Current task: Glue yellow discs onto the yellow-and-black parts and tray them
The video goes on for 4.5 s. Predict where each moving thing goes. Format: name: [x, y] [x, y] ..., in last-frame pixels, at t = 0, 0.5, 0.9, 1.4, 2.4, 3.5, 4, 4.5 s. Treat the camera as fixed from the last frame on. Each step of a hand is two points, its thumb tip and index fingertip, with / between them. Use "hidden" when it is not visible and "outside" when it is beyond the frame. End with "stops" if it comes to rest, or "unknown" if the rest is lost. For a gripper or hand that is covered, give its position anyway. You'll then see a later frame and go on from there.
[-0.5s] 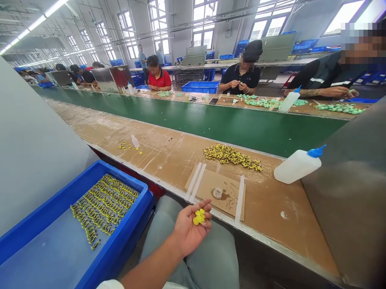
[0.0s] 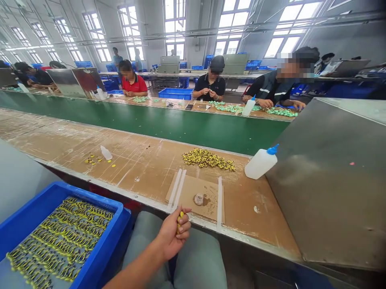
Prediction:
handful of yellow discs: [180, 218] [174, 200] hidden hidden [167, 188] stops
yellow disc: hidden [180, 192] [191, 197] [191, 186] [171, 175] stops
yellow-and-black part: hidden hidden hidden hidden hidden [184, 163] [191, 158] [207, 173]
left hand: [183, 205]/[188, 208] [179, 189]/[187, 190] [190, 194]/[191, 202] [183, 190]/[186, 188] [168, 177]/[169, 173] [173, 176]/[173, 173] stops

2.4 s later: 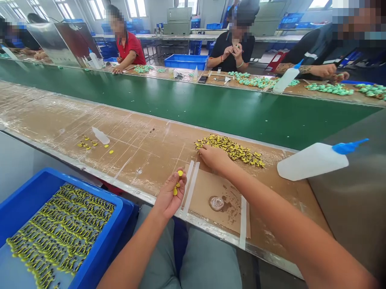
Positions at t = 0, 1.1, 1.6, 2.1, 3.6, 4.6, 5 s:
handful of yellow discs: [176, 189] [178, 188] [179, 187] [179, 188] [190, 196] stops
yellow disc: [180, 173] [184, 173] [185, 173] [184, 171] [197, 180] stops
yellow-and-black part: hidden [196, 154] [207, 149] [230, 171] [219, 200] stops
left hand: [177, 175]/[178, 170] [184, 174]/[184, 169] [183, 174]/[184, 169] [183, 174]/[183, 167] [196, 182]/[196, 176] stops
right hand: [201, 155]/[200, 154] [200, 157]/[197, 155] [210, 146]/[208, 146] [232, 172]/[228, 171] [223, 203]/[223, 200] [224, 204]/[220, 199] [223, 204]/[220, 199]

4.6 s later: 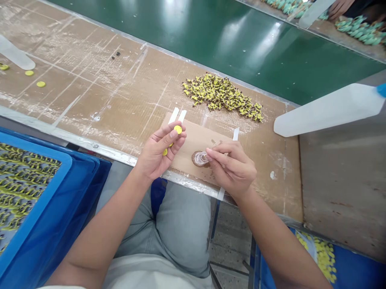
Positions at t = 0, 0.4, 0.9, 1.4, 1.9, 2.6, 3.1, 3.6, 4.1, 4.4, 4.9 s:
handful of yellow discs: [165, 151] [165, 151] [166, 154] [167, 153] [165, 141] [165, 141] [165, 142] [164, 142] [164, 142] [164, 144] [164, 145]
yellow-and-black part: [204, 154] [204, 154] [221, 128] [187, 120] [185, 122] [183, 124] [181, 123] [181, 123] [187, 120] [188, 123] [187, 126]
left hand: [177, 133]/[177, 123] [176, 132]/[175, 122] [178, 135]/[178, 126] [180, 134]/[186, 127] [180, 136]/[185, 129] [181, 136]/[185, 129] [180, 136]/[184, 131] [182, 139]/[184, 133] [183, 136]/[183, 132] [184, 138]/[184, 132] [184, 141]/[181, 133]
right hand: [210, 159]/[208, 152] [209, 159]/[207, 152] [225, 132]/[230, 125] [195, 132]/[196, 122] [194, 133]/[195, 123] [192, 137]/[191, 127] [192, 138]/[191, 130] [190, 137]/[187, 132] [193, 134]/[190, 130] [193, 135]/[192, 130] [193, 136]/[193, 130]

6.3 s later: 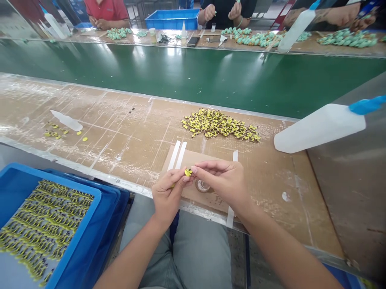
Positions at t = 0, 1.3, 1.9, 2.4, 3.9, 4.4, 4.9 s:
handful of yellow discs: hidden [171, 186] [127, 190] hidden [164, 241] [158, 239] [159, 246]
yellow disc: [188, 173] [185, 167] [144, 143] [147, 141] stops
yellow-and-black part: [190, 171] [189, 167] [147, 140] stops
yellow disc: hidden hidden hidden [135, 174] [189, 239] [182, 234] [186, 244]
left hand: [187, 179]/[187, 169] [172, 170]/[177, 164] [127, 178]/[127, 165] [135, 176]/[139, 172] [187, 241]/[190, 234] [180, 238]/[185, 228] [178, 246]/[186, 237]
right hand: [193, 170]/[193, 167] [190, 164]/[193, 160] [144, 140]/[148, 140] [133, 177]/[138, 170] [190, 254]/[196, 241] [183, 247]/[190, 233] [187, 251]/[192, 236]

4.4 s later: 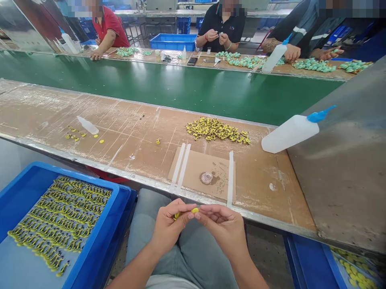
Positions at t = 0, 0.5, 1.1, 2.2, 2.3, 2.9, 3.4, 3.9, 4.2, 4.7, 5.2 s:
handful of yellow discs: [176, 215] [178, 219] hidden hidden hidden hidden [169, 192] [193, 206] [189, 203] [179, 196] [172, 191]
yellow disc: [195, 210] [198, 216] [189, 204] [245, 178] [245, 178] [244, 178] [227, 186] [206, 203] [200, 199] [181, 177] [177, 172]
left hand: [193, 213]/[197, 206] [193, 217]/[198, 211] [186, 203]/[192, 206] [158, 145]/[159, 141] [158, 145]/[159, 142] [152, 149]/[156, 145] [175, 177]/[179, 171] [207, 206]/[211, 199] [202, 204]/[201, 195] [180, 179]/[182, 174] [176, 175]/[174, 169]
right hand: [197, 217]/[200, 209] [200, 220]/[202, 211] [192, 212]/[190, 208] [245, 182]/[249, 180] [245, 182]/[249, 180] [242, 182]/[247, 180] [228, 191]/[229, 186] [210, 203]/[206, 189] [205, 198]/[202, 185] [200, 161]/[201, 160] [196, 142]/[195, 141]

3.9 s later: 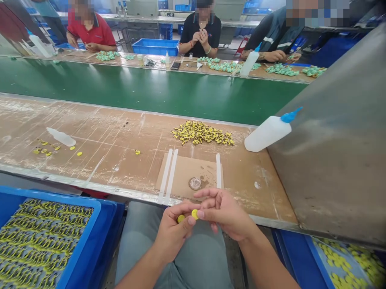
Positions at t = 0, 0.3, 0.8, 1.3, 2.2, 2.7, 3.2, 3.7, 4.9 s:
handful of yellow discs: [181, 218] [177, 215] [166, 208] [159, 203] [163, 201] [162, 201] [168, 194] [169, 187] hidden
yellow disc: [195, 214] [188, 210] [168, 187] [164, 182] [169, 181] [170, 181] [174, 175] [177, 178] [176, 179]
yellow-and-black part: hidden hidden hidden hidden hidden [198, 153] [205, 157] [205, 170] [196, 178]
left hand: [195, 217]/[199, 208] [191, 215]/[189, 205] [167, 190]/[168, 183] [163, 185]/[160, 178] [169, 184]/[167, 176] [168, 184]/[168, 176] [174, 177]/[173, 170] [177, 180]/[176, 173] [175, 180]/[177, 174]
right hand: [198, 214]/[194, 196] [192, 209]/[191, 193] [186, 168]/[188, 166] [183, 147]/[182, 146] [198, 152]/[193, 150] [199, 155]/[195, 154] [207, 158]/[206, 159] [209, 171]/[209, 166] [202, 183]/[197, 177]

